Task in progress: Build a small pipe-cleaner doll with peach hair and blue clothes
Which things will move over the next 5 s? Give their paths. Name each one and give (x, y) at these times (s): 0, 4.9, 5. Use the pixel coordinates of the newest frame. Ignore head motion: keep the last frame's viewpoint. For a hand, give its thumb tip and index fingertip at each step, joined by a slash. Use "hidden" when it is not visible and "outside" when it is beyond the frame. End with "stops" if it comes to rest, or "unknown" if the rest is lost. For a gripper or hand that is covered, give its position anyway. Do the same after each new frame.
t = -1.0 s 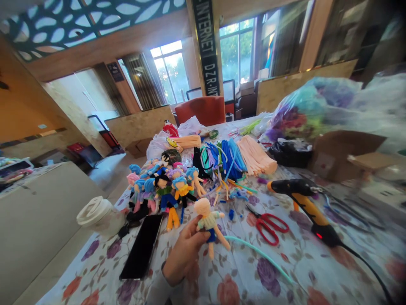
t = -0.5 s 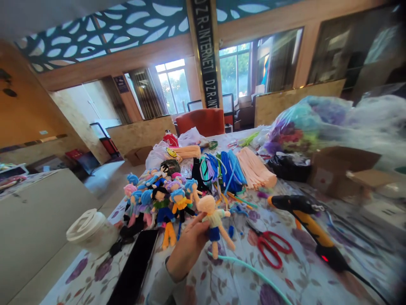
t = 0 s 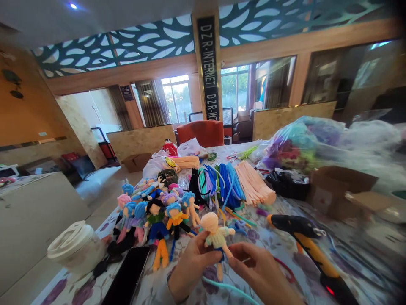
black and orange hot glue gun: (297, 228) (321, 245) (318, 243)
left hand: (224, 255)/(222, 238) (213, 253)/(206, 242) (212, 253)/(205, 242)
right hand: (230, 255)/(230, 259) (312, 255)/(313, 263) (310, 254)/(313, 262)

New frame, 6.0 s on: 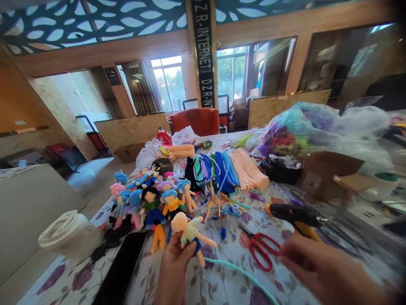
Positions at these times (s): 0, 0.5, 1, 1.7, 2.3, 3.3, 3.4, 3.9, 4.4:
short dark blue pipe-cleaner piece: hidden (222, 233) (228, 223) hidden hidden hidden hidden hidden hidden
left hand: (197, 240)/(187, 231) (197, 248)/(191, 236) (201, 248)/(195, 237) (216, 257)/(205, 245) (217, 257)/(207, 243) (213, 253)/(206, 245) (213, 253)/(209, 247) (217, 252)/(215, 246) (218, 251)/(217, 245)

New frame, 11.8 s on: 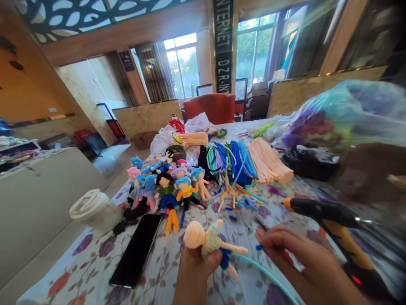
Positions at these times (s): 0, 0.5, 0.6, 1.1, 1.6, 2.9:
short dark blue pipe-cleaner piece: (259, 247) (248, 263) (247, 264) hidden hidden hidden
left hand: (220, 250)/(216, 242) (239, 259)/(236, 254) (243, 262)/(241, 258) (248, 265)/(245, 259) (245, 267)/(244, 266) (239, 255)/(239, 259)
right hand: (265, 247)/(262, 251) (264, 261)/(263, 273) (261, 262)/(259, 273) (262, 258)/(257, 270) (261, 258)/(255, 269) (266, 261)/(262, 273)

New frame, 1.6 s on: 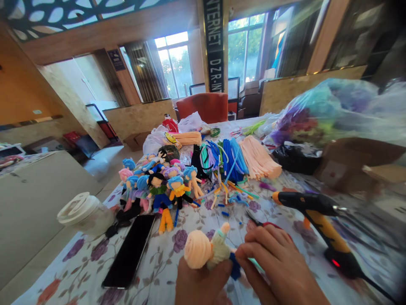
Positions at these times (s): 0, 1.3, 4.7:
left hand: (232, 259)/(231, 258) (227, 248)/(228, 252) (207, 241)/(206, 238)

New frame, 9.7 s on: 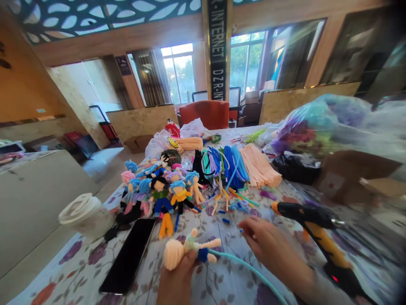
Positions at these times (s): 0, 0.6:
short dark blue pipe-cleaner piece: (226, 221) (254, 250)
right hand: (247, 230)/(240, 231) (260, 249)/(260, 255)

